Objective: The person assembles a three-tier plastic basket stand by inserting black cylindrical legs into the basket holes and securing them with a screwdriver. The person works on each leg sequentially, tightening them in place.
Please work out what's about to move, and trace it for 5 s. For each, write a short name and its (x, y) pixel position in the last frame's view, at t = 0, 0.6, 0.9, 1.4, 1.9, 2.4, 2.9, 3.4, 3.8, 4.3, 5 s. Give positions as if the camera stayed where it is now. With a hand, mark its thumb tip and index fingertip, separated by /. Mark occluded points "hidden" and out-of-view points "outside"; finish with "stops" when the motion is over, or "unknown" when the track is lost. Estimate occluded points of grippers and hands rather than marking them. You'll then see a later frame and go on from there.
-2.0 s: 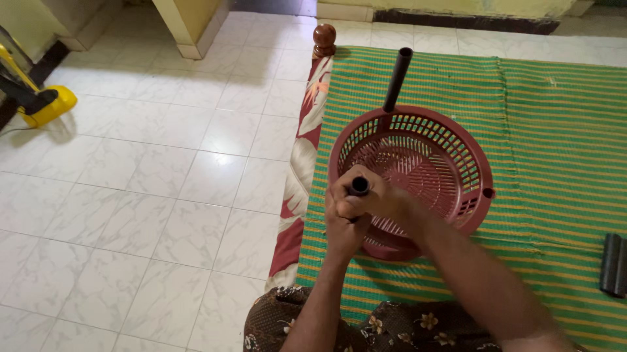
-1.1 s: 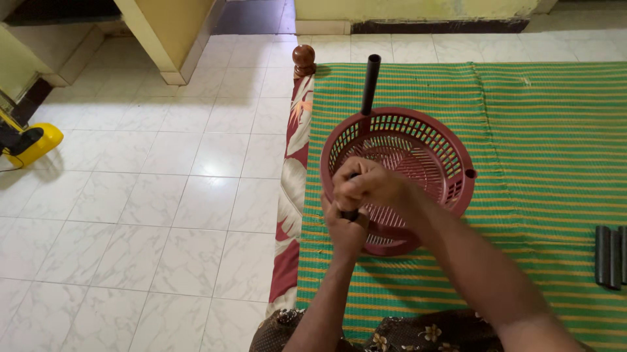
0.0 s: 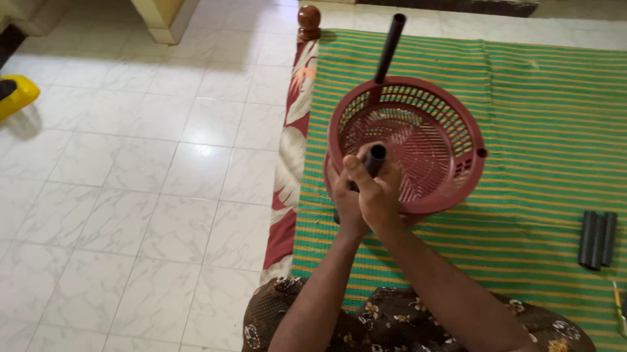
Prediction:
left hand: (370, 174)/(366, 165) (371, 177)/(362, 170) (372, 178)/(365, 165) (364, 189)/(358, 153) (394, 174)/(401, 151) (382, 156)/(384, 144) (399, 177)/(410, 159) (382, 152)/(383, 137) (384, 181)/(388, 163) (402, 163)/(405, 157) (374, 180)/(389, 161)
right hand: (353, 158)/(358, 165) (355, 158)/(362, 164) (346, 164)/(359, 175) (355, 203)/(361, 169) (354, 200)/(360, 189) (358, 201)/(363, 192) (354, 212)/(363, 198) (359, 206)/(366, 193) (355, 207)/(366, 197) (360, 211)/(365, 194) (352, 214)/(369, 201)

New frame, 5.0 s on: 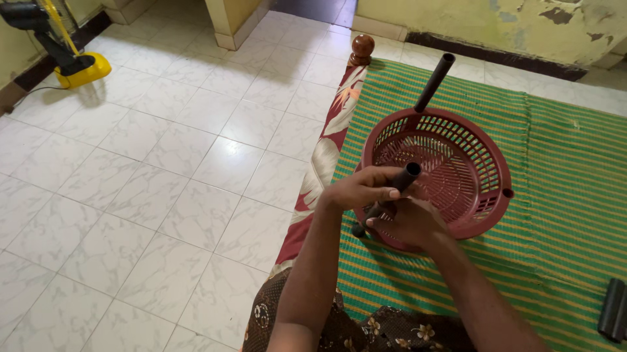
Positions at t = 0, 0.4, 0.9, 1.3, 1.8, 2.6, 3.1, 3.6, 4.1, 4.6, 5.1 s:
black cylindrical leg: (399, 187) (402, 179) (402, 180) (403, 179) (405, 175) (408, 174) (415, 176) (399, 182) stops
left hand: (398, 193)/(415, 179) (405, 191)/(412, 176) (400, 186)/(411, 161) (399, 188)/(408, 164) (411, 189)/(402, 165) (412, 187)/(405, 165) (413, 193)/(413, 170) (399, 203)/(404, 186) (409, 201)/(392, 177) (402, 201)/(401, 176) (392, 200)/(403, 177)

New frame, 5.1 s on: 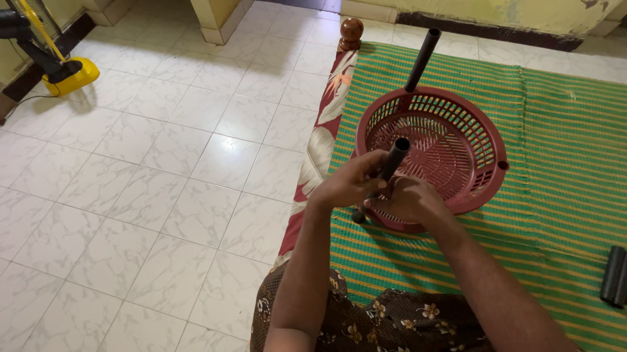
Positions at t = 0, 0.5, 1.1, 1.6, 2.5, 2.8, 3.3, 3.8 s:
black cylindrical leg: (391, 164) (393, 162) (387, 170) (384, 171) (387, 173) (406, 161) (470, 187) (569, 274)
left hand: (386, 186)/(396, 162) (397, 183)/(391, 159) (390, 186)/(389, 167) (383, 187)/(394, 168) (383, 190)/(388, 171) (392, 179)/(378, 170) (457, 229)/(452, 203) (554, 293)/(544, 286)
right hand: (369, 205)/(384, 192) (375, 204)/(385, 195) (371, 208)/(381, 193) (368, 208)/(380, 193) (369, 207)/(380, 194) (377, 205)/(381, 200) (458, 237)/(456, 204) (564, 301)/(564, 280)

